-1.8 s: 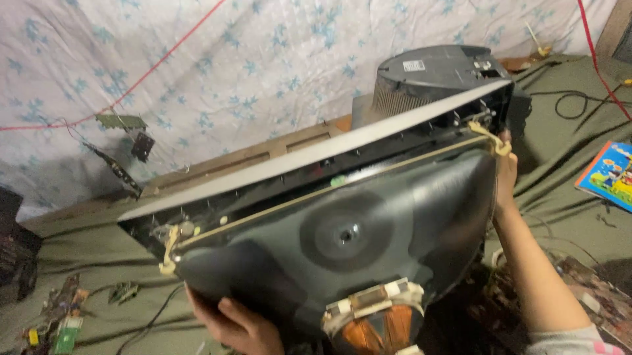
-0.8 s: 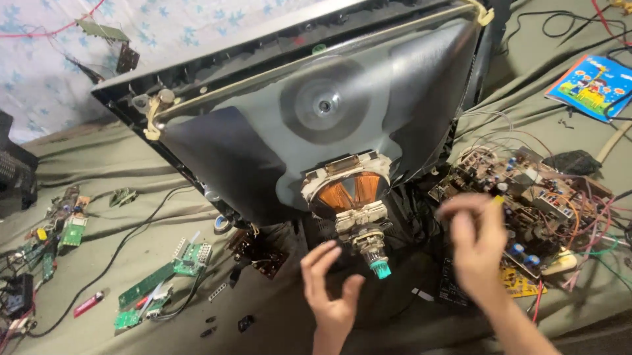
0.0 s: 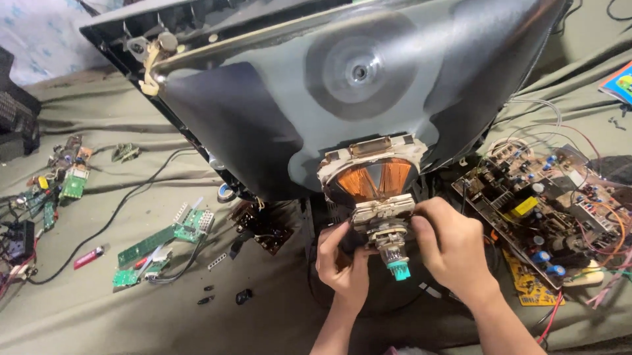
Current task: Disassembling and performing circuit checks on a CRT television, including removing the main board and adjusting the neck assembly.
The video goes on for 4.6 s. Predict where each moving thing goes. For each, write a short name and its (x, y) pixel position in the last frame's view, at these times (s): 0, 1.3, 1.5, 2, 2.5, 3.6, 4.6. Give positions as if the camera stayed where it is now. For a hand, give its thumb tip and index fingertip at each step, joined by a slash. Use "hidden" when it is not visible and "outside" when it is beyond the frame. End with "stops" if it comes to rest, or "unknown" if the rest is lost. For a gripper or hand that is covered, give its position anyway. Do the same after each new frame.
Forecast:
CRT neck magnet ring assembly: (388, 235) (389, 234) (389, 233) (393, 236) (382, 228) (417, 232) (416, 226)
left hand: (365, 245)/(347, 226) (370, 239)/(350, 219) (376, 236)/(351, 219) (371, 258)/(351, 245) (391, 256)/(398, 258) (410, 238)/(405, 225) (397, 226)/(392, 224)
right hand: (419, 221)/(415, 214) (409, 208)/(390, 217) (409, 207)/(402, 228) (416, 225)/(416, 223) (391, 262)/(407, 238) (434, 232)/(442, 220) (443, 223)/(451, 216)

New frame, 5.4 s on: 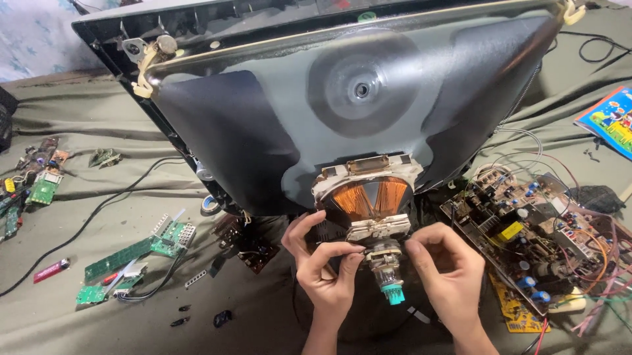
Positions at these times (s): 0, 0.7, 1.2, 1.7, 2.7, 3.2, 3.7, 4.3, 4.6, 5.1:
left hand: (368, 251)/(361, 254) (368, 249)/(372, 249) (365, 251)/(369, 250) (361, 257)/(354, 253) (370, 266)/(361, 275) (362, 271)/(350, 267) (344, 259)/(370, 250) (356, 268)/(369, 256) (361, 271)/(369, 258) (356, 272)/(355, 277)
right hand: (409, 247)/(410, 250) (418, 243)/(414, 253) (417, 243)/(416, 254) (415, 241)/(413, 262) (420, 242)/(409, 264) (419, 253)/(414, 254) (349, 277)/(418, 224) (361, 263)/(421, 215) (366, 267)/(420, 218) (385, 266)/(427, 222)

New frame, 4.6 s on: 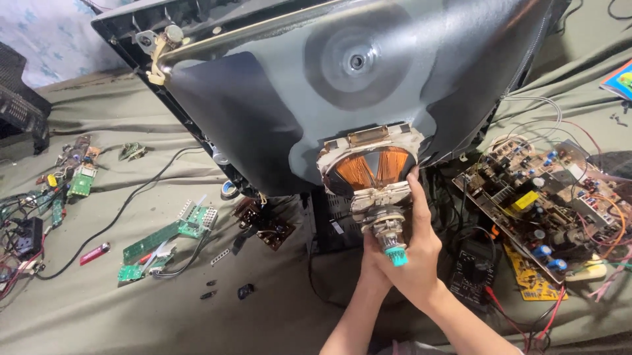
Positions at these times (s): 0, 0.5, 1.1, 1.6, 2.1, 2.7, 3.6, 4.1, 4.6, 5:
left hand: (373, 244)/(380, 232) (366, 243)/(364, 247) (385, 244)/(365, 228) (367, 230)/(367, 229) (374, 226)/(361, 225) (381, 242)/(360, 229) (383, 234)/(357, 235) (363, 231)/(353, 234) (369, 237)/(358, 248) (372, 234)/(360, 246)
right hand: (371, 234)/(416, 181) (389, 232)/(422, 184) (371, 246)/(420, 180) (370, 237)/(408, 180) (367, 237)/(413, 175) (368, 240)/(409, 175) (393, 250)/(406, 176) (410, 234)/(418, 216) (411, 229)/(420, 233) (412, 230)/(422, 234)

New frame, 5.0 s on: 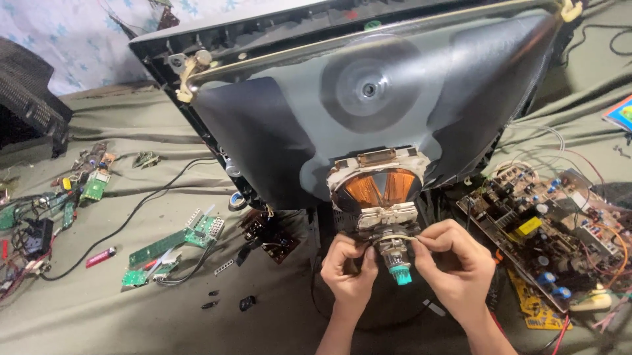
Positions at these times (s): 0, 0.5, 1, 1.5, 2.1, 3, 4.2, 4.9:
CRT neck magnet ring assembly: (392, 240) (393, 237) (388, 238) (391, 242) (387, 241) (386, 243) (381, 238) (374, 239)
left hand: (373, 250)/(361, 262) (375, 252)/(364, 261) (367, 253)/(358, 259) (373, 253)/(364, 253) (368, 248)/(358, 245) (370, 264)/(371, 253) (366, 257)/(368, 253) (355, 260)/(360, 251)
right hand: (413, 249)/(422, 254) (413, 245)/(422, 248) (409, 244)/(417, 249) (412, 251)/(423, 258) (408, 264)/(406, 249) (406, 259)/(403, 245) (395, 257)/(389, 252) (392, 254)/(393, 262)

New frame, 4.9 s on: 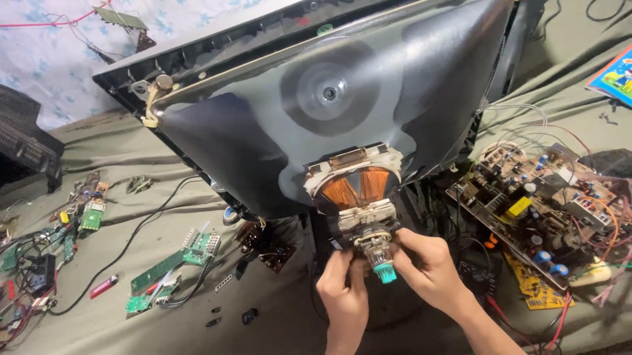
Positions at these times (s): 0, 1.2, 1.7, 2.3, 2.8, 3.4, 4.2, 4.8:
CRT neck magnet ring assembly: (374, 240) (375, 235) (377, 236) (385, 238) (384, 241) (386, 241) (384, 233) (387, 238)
left hand: (359, 263)/(362, 254) (350, 230)/(349, 229) (369, 247)/(351, 238) (368, 241)/(356, 237) (373, 238)/(362, 234) (381, 243)/(361, 236) (363, 244)/(357, 232) (361, 242)/(369, 242)
right hand: (394, 252)/(397, 260) (397, 254)/(387, 247) (396, 257)/(387, 243) (396, 260)/(391, 247) (390, 259)/(394, 253) (388, 257)/(397, 260) (397, 247)/(383, 244) (414, 241)/(411, 258)

